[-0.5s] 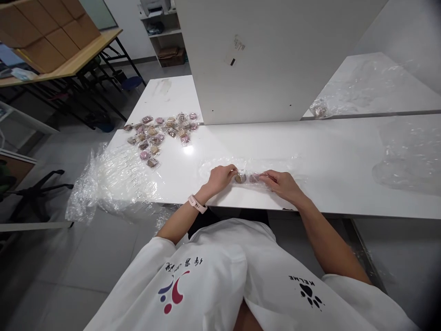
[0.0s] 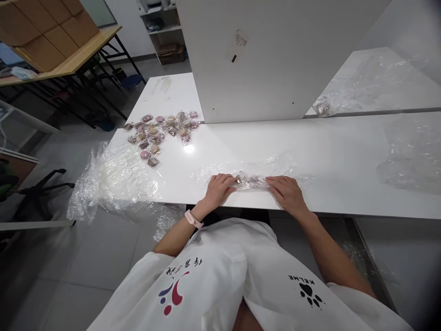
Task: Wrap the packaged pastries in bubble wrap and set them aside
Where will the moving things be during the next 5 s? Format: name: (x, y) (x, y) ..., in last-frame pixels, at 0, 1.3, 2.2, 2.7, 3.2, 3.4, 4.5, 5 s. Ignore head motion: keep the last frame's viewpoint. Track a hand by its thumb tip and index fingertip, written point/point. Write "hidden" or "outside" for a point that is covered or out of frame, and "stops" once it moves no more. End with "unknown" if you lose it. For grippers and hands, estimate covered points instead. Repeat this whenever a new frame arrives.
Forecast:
clear bubble wrap sheet: (251, 178) (258, 165) (275, 186) (320, 111) (317, 104) (321, 103) (313, 110) (313, 110)
pair of packaged pastries, dark and pink: (249, 181) (254, 164) (276, 185) (324, 106) (318, 101) (323, 98) (311, 111) (311, 111)
clear bubble wrap sheet: (411, 154) (411, 154) (411, 154) (411, 154) (411, 154) (411, 154) (229, 177) (277, 171)
left hand: (234, 187)/(236, 181) (255, 161)/(245, 157) (257, 185)/(253, 176) (223, 186)/(222, 177) (222, 186)/(222, 176) (222, 186)/(221, 176) (218, 169)/(211, 159) (196, 152)/(191, 145)
right hand: (270, 185)/(265, 182) (263, 174)/(261, 165) (275, 185)/(274, 177) (328, 102)/(329, 105) (308, 100)/(313, 94) (318, 107)/(330, 95) (240, 157)/(241, 149) (334, 155)/(327, 148)

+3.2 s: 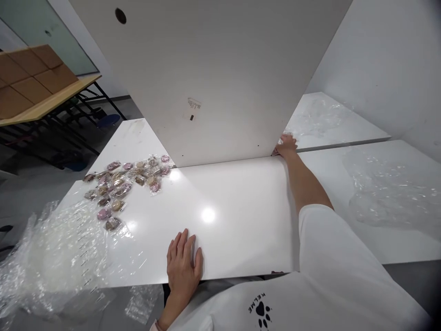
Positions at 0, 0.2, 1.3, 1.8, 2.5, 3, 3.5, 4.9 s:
clear bubble wrap sheet: (281, 142) (285, 142) (277, 156) stops
pair of packaged pastries, dark and pink: (280, 143) (283, 143) (276, 157) stops
clear bubble wrap sheet: (393, 191) (393, 191) (201, 244) (253, 231) (252, 223) (254, 214) (254, 214) (244, 219)
pair of packaged pastries, brown and pink: (109, 219) (109, 219) (109, 219) (109, 219) (109, 219) (111, 209) (149, 218) (222, 247)
left hand: (196, 250)/(196, 237) (197, 249)/(195, 236) (183, 242)/(179, 221) (156, 223)/(152, 211) (210, 269)/(210, 262) (135, 207)/(114, 206) (161, 221)/(157, 213) (214, 298)/(214, 256)
right hand: (272, 140)/(275, 135) (282, 147)/(289, 137) (210, 219)/(212, 205) (306, 211)/(297, 202) (254, 225)/(254, 221) (246, 217)/(245, 210) (250, 214)/(249, 208) (239, 280)/(234, 280)

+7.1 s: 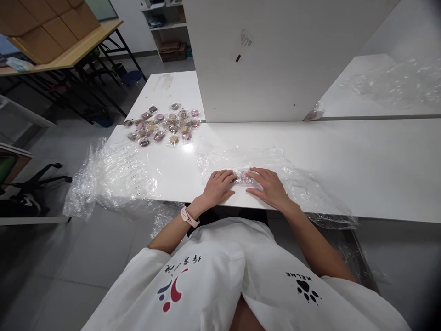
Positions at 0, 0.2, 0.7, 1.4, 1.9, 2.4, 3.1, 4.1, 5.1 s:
clear bubble wrap sheet: (265, 177) (262, 179) (257, 181) (263, 183) (267, 195) (246, 188) (265, 193) (377, 99) (323, 107)
pair of packaged pastries, brown and pink: (241, 178) (240, 174) (235, 179) (242, 171) (259, 195) (238, 187) (262, 192) (379, 97) (322, 107)
left hand: (234, 188)/(237, 179) (230, 175)/(230, 173) (216, 182)/(221, 174) (245, 171)/(241, 175) (259, 196)/(256, 202) (241, 179)/(236, 185) (262, 189)/(263, 191) (225, 189)/(231, 175) unknown
right hand: (249, 185)/(246, 175) (252, 175)/(248, 173) (245, 184)/(244, 176) (246, 183)/(250, 176) (268, 170)/(256, 172) unknown

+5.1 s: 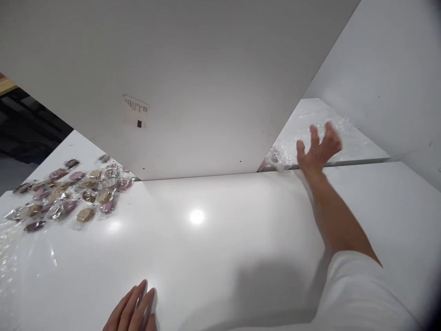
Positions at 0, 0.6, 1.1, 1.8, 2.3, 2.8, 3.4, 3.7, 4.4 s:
clear bubble wrap sheet: (320, 140) (323, 174) (286, 248) hidden (167, 285) (167, 268) (199, 278) (189, 260) (189, 260)
pair of packaged pastries, pink and tan: hidden hidden hidden hidden hidden hidden (56, 249) (77, 226) (98, 239)
right hand: (296, 144)/(310, 127) (321, 186)/(322, 188) (294, 269)/(299, 246) unknown

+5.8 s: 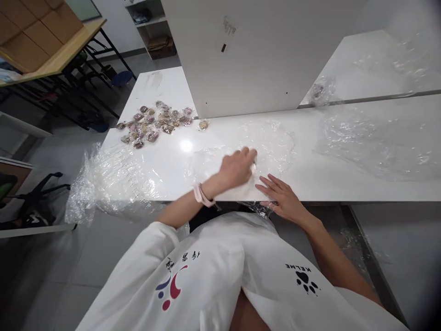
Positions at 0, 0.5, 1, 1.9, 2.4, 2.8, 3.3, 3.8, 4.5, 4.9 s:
clear bubble wrap sheet: (241, 164) (241, 161) (238, 158) (236, 165) (237, 165) (238, 169) (242, 167) (254, 168) (253, 170) (238, 168)
pair of packaged pastries, pink and tan: (251, 164) (240, 176) (240, 176) (232, 177) (234, 176) (233, 176) (229, 171) (250, 174) (243, 175) (229, 176)
left hand: (243, 166)/(252, 159) (227, 205)/(229, 184) (208, 178)/(213, 170) (229, 177)/(223, 172) (229, 178)/(230, 176) (227, 169)/(225, 167) (198, 167)/(202, 163) (245, 183)/(249, 168) (238, 183)/(249, 176) (229, 189)/(237, 181)
right hand: (262, 201)/(255, 185) (279, 192)/(274, 193) (259, 166)/(262, 169) (245, 175)/(247, 168) (251, 176)/(245, 173) (252, 167)/(250, 162) (240, 183)/(231, 174) (239, 183)/(232, 175) (261, 181)/(260, 171) (235, 186)/(230, 177)

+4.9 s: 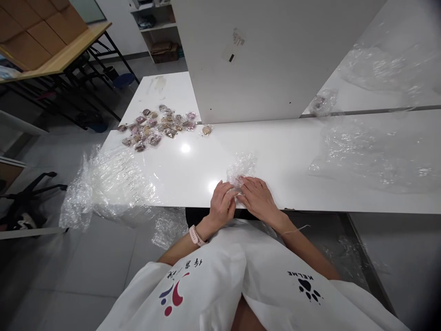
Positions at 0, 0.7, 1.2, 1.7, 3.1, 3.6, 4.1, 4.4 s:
clear bubble wrap sheet: (242, 175) (244, 172) (247, 173) (249, 170) hidden hidden (337, 99) (312, 105)
pair of packaged pastries, pink and tan: (238, 185) (244, 172) (246, 173) (248, 170) hidden hidden (338, 96) (311, 106)
left hand: (234, 196)/(242, 188) (235, 168)/(235, 163) (241, 182)/(248, 170) (244, 175)/(244, 170) (225, 188)/(228, 184) stops
right hand: (239, 193)/(235, 184) (249, 172)/(253, 165) (249, 173)/(252, 168) (249, 169)/(251, 163) unknown

